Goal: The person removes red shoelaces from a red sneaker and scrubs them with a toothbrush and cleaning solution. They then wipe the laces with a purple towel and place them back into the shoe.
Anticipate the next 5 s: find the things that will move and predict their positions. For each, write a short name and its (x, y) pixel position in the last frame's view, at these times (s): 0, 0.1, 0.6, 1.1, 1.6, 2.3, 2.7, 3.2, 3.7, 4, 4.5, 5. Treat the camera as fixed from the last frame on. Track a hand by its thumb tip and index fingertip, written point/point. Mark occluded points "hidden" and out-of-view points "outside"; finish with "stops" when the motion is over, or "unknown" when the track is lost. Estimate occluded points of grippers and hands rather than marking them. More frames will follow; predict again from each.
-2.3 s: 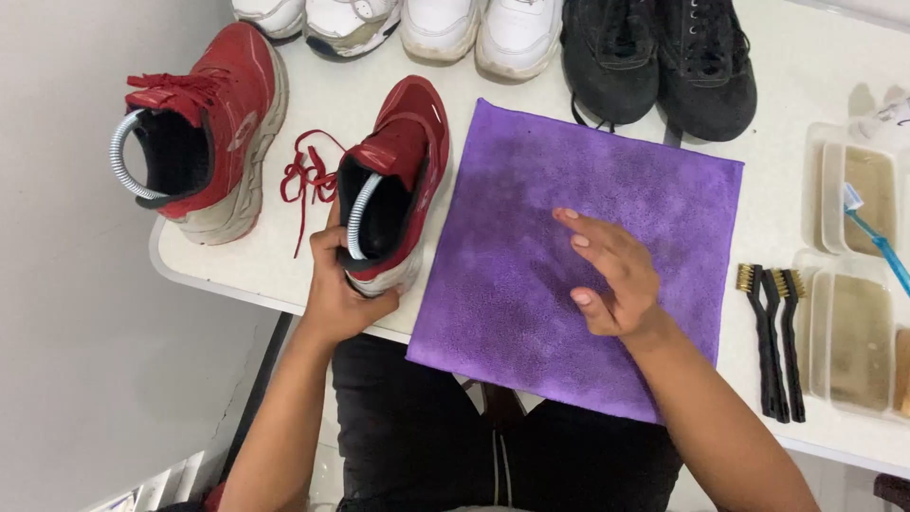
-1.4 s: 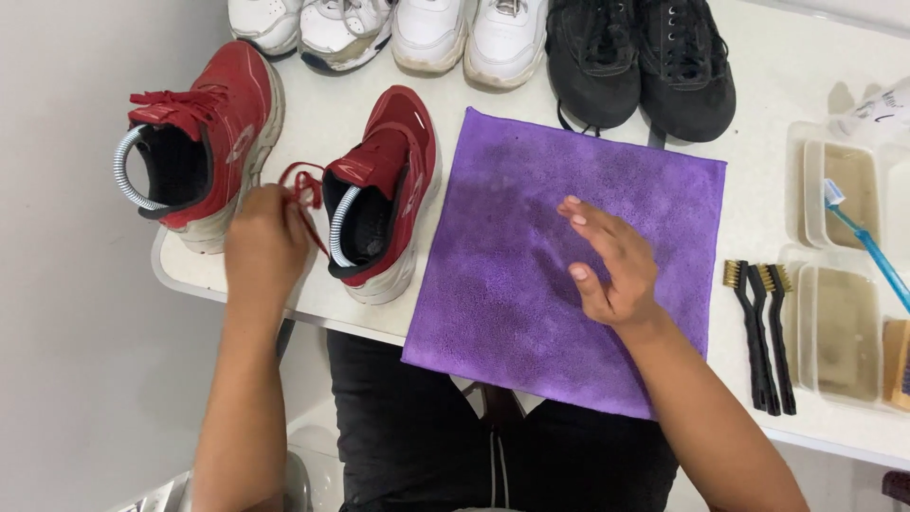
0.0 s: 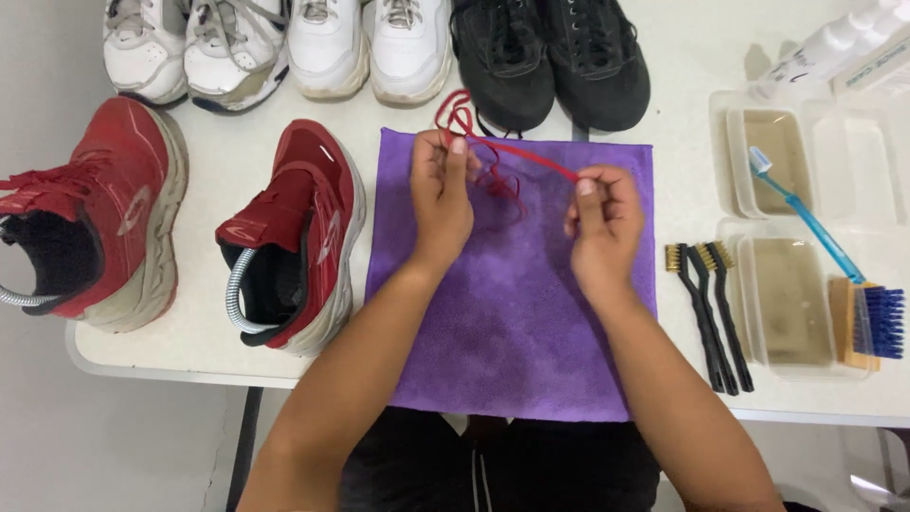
red shoelace: (491, 154) (485, 153) (496, 161) (511, 167) (524, 190) (513, 172) (511, 201) (494, 180) (484, 148) (486, 153) (477, 189) (485, 163)
left hand: (456, 139)/(460, 148) (447, 139)/(453, 143) (455, 145)/(460, 147) (394, 141)/(392, 140) (418, 148)/(408, 144) (327, 122)/(367, 143) (408, 144)/(403, 127) (332, 115)/(315, 74) (283, 130)/(252, 103) (309, 127)/(271, 106) (318, 136)/(365, 101) (265, 142)/(310, 96)
right hand: (585, 181)/(581, 176) (591, 180)/(591, 173) (512, 213)/(522, 202) (632, 171)/(610, 157) (641, 169)/(617, 155) (675, 172)/(658, 170) (631, 178)/(609, 177) (642, 186)/(633, 164) (692, 184)/(679, 165) (706, 187)/(685, 172) (624, 173)/(608, 166) (714, 181)/(690, 174)

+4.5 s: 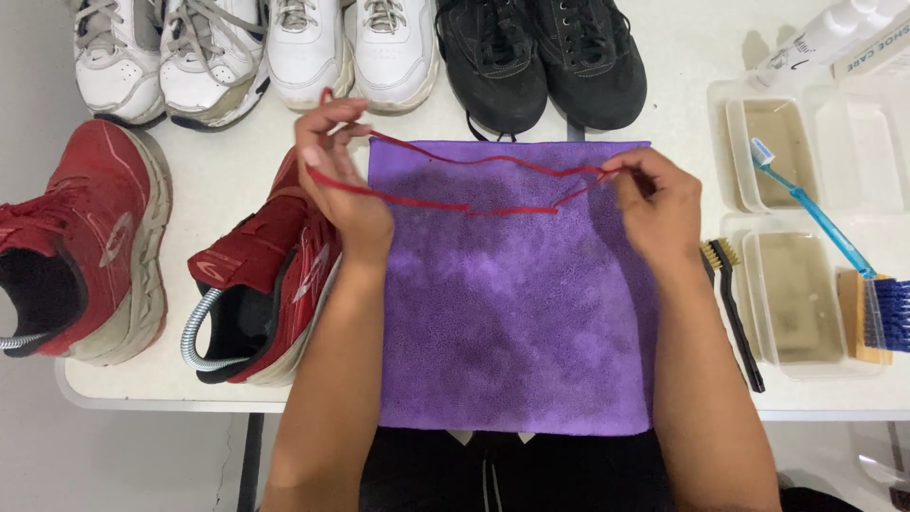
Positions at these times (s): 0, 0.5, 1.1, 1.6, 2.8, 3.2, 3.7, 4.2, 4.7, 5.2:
red shoelace: (469, 199) (477, 170) (521, 189) (493, 191) (500, 191) (502, 187) (551, 208) (614, 179) (546, 192) (603, 158)
left hand: (297, 157)/(346, 115) (243, 162)/(289, 110) (442, 187)/(444, 148) (543, 211)/(551, 208) (528, 202)/(535, 216) (541, 218)/(543, 232) (542, 214)/(522, 233) (490, 173)/(473, 194) (531, 208)/(527, 206) (489, 172)/(481, 188)
right hand: (622, 172)/(605, 166) (715, 176)/(690, 169) (615, 186)/(597, 182) (568, 212)/(570, 202) (539, 223)/(554, 194) (557, 209)/(559, 199) (745, 152)/(730, 147) (877, 173)/(848, 180) (542, 206)/(545, 167) (691, 144)/(673, 147)

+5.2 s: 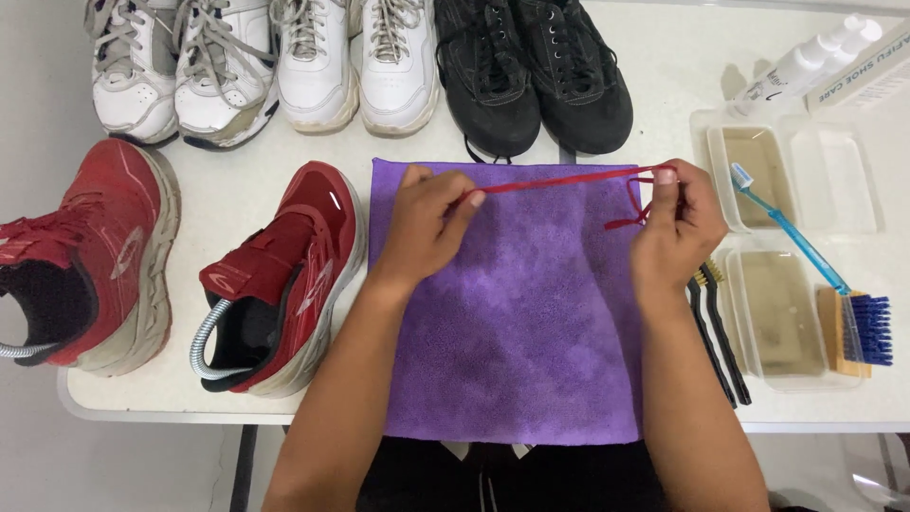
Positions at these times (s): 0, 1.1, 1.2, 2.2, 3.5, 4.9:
red shoelace: (590, 179) (536, 230) (536, 224) (541, 217) (600, 192) (496, 216)
left hand: (484, 192)/(476, 206) (520, 223)/(512, 214) (529, 225)/(525, 215) (536, 219)/(542, 206) (491, 200)/(496, 175) (433, 186)/(440, 173)
right hand: (671, 168)/(654, 170) (572, 213)/(582, 207) (556, 219)/(565, 206) (549, 214)/(537, 221) (736, 179)/(715, 176) (543, 237)/(545, 229)

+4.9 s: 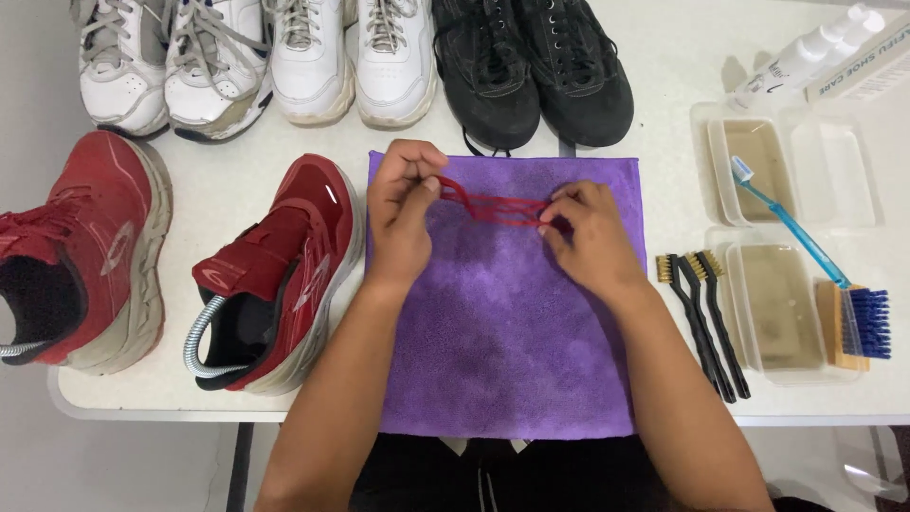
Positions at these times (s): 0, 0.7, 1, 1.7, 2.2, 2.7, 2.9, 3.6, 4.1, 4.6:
red shoelace: (498, 209) (473, 190) (478, 176) (511, 187) (511, 236) (473, 211) (481, 209) (490, 214) (486, 211) (524, 223)
left hand: (434, 178)/(441, 165) (381, 169)/(384, 167) (379, 167)/(377, 149) (429, 181)/(441, 154) (490, 230)/(528, 201) (414, 188)/(410, 156) (413, 187)/(414, 162) (406, 179)/(418, 159) (405, 175)/(411, 151) (527, 253)/(550, 182)
right hand: (544, 231)/(546, 222) (557, 201)/(556, 201) (574, 182)/(571, 184) (606, 193)/(602, 198) (460, 281)/(486, 194) (532, 234)/(531, 254) (544, 221)/(548, 246) (555, 236)/(559, 261) (555, 235)/(557, 261) (558, 234)/(548, 256)

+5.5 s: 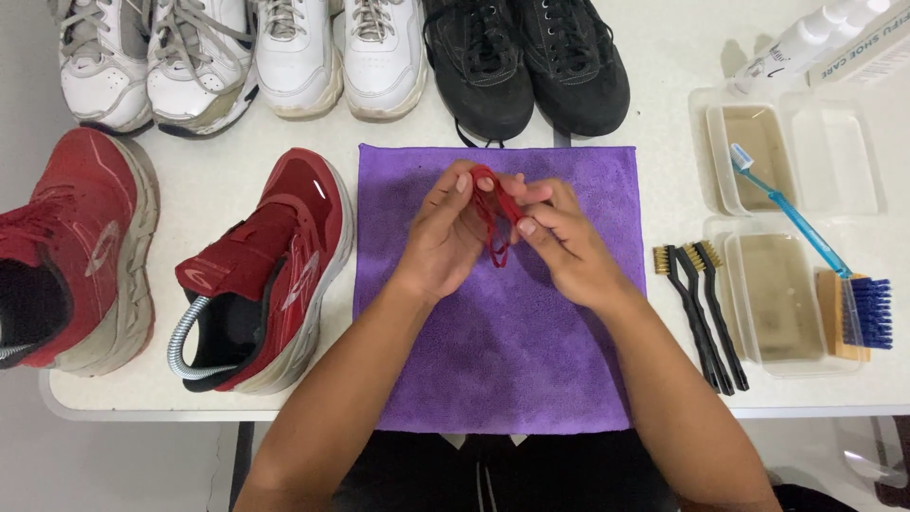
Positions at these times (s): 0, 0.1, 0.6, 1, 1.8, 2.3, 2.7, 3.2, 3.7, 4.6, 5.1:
red shoelace: (495, 210) (489, 208) (460, 204) (473, 208) (478, 201) (485, 196) (467, 194) (481, 201) stops
blue toothbrush: (791, 212) (791, 212) (791, 212) (791, 212) (791, 212) (791, 212) (791, 212) (790, 210) (797, 205) (804, 245) (818, 246)
left hand: (466, 172)/(487, 183) (463, 172)/(483, 175) (438, 154)/(452, 177) (465, 169)/(467, 172) (451, 161)/(462, 181) (477, 182)/(484, 151) (456, 168)/(471, 139) (471, 173)/(491, 150) (477, 174)/(496, 153) stops
right hand: (522, 222)/(516, 240) (512, 228)/(511, 242) (489, 239)/(488, 253) (470, 259)/(492, 241) (486, 237)/(496, 243) (483, 240)/(484, 242) (566, 236)/(576, 219) (800, 239)/(802, 210) (817, 230)/(801, 210) (827, 280)/(815, 260) (839, 288)/(829, 263)

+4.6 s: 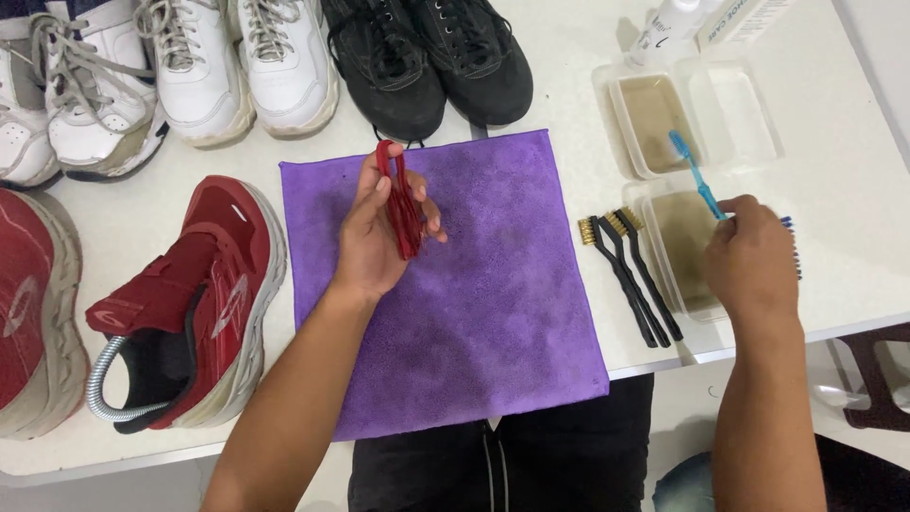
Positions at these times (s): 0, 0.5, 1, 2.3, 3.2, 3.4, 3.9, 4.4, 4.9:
red shoelace: (401, 202) (398, 202) (399, 201) (398, 203) (414, 210) (416, 209) (424, 229) (412, 228) (417, 235)
blue toothbrush: (710, 198) (719, 197) (714, 258) (748, 269) (711, 253) (632, 230) (477, 175) (474, 178) (464, 187)
left hand: (388, 178)/(401, 155) (385, 178)/(398, 152) (387, 178)/(398, 151) (387, 184)/(398, 153) (383, 176)/(420, 161) (407, 187)/(422, 164) (429, 217)/(443, 199) (418, 212)/(433, 183) (426, 219)/(441, 192)
right hand: (734, 227)/(723, 210) (743, 232)/(733, 211) (750, 289)/(731, 273) (784, 316)/(761, 292) (742, 278)/(743, 270) (664, 232)/(678, 242) (500, 145)/(523, 175) (504, 150)/(522, 176) (496, 148)/(520, 182)

